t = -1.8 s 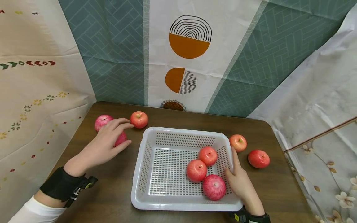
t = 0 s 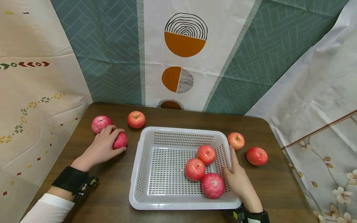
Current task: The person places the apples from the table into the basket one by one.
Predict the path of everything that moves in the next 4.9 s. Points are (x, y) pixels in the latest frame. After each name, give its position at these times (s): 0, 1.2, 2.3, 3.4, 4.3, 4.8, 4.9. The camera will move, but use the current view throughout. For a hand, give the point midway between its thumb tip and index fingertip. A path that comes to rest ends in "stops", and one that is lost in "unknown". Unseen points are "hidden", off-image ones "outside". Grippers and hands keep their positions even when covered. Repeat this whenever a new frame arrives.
pinkish-purple onion-like fruit: (118, 141) (118, 141) (122, 139) (162, 167) (173, 181) (185, 184) (186, 186)
left hand: (122, 141) (124, 142) (128, 137) (166, 170) (176, 190) (188, 192) (189, 194)

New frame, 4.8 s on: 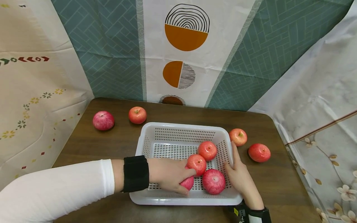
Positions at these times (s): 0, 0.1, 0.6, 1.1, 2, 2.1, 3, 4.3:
left hand: (188, 189) (189, 191) (195, 190) (193, 189) (194, 189) (194, 189) (193, 176) (119, 113)

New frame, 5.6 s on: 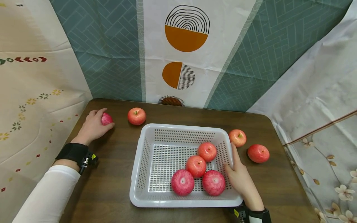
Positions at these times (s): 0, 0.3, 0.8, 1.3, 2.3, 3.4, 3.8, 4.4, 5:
pinkish-purple onion-like fruit: (105, 120) (105, 120) (105, 120) (105, 119) (137, 114) (181, 142) (185, 148) (187, 151) (186, 151)
left hand: (107, 117) (107, 118) (107, 118) (106, 116) (139, 112) (185, 146) (188, 152) stops

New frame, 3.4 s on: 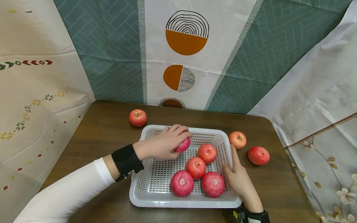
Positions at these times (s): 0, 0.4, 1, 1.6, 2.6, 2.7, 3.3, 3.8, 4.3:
pinkish-purple onion-like fruit: (181, 142) (185, 149) (187, 151) (186, 152) (183, 150) stops
left hand: (184, 146) (188, 153) (189, 155) (189, 155) (141, 138) (141, 144) stops

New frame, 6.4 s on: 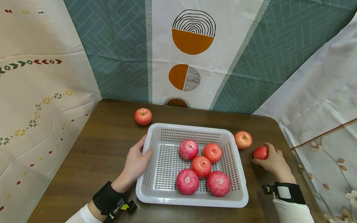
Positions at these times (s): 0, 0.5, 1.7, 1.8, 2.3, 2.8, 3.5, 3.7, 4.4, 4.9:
red apple: (262, 154) (261, 154) (267, 150) (268, 149) (269, 137) (235, 129) (178, 156) (171, 162) (171, 164) (173, 165)
right hand: (259, 152) (259, 152) (265, 149) (266, 148) (265, 134) (229, 128) (171, 160) (165, 166) (165, 167) (167, 168)

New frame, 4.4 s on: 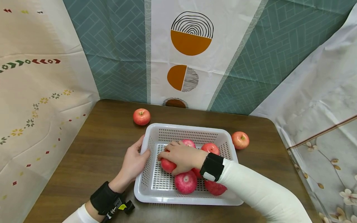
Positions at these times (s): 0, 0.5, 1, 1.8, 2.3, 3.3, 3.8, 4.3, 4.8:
right hand: (163, 167) (165, 167) (165, 167) (162, 165) (171, 159) (215, 146) (241, 145) (240, 134) (233, 133)

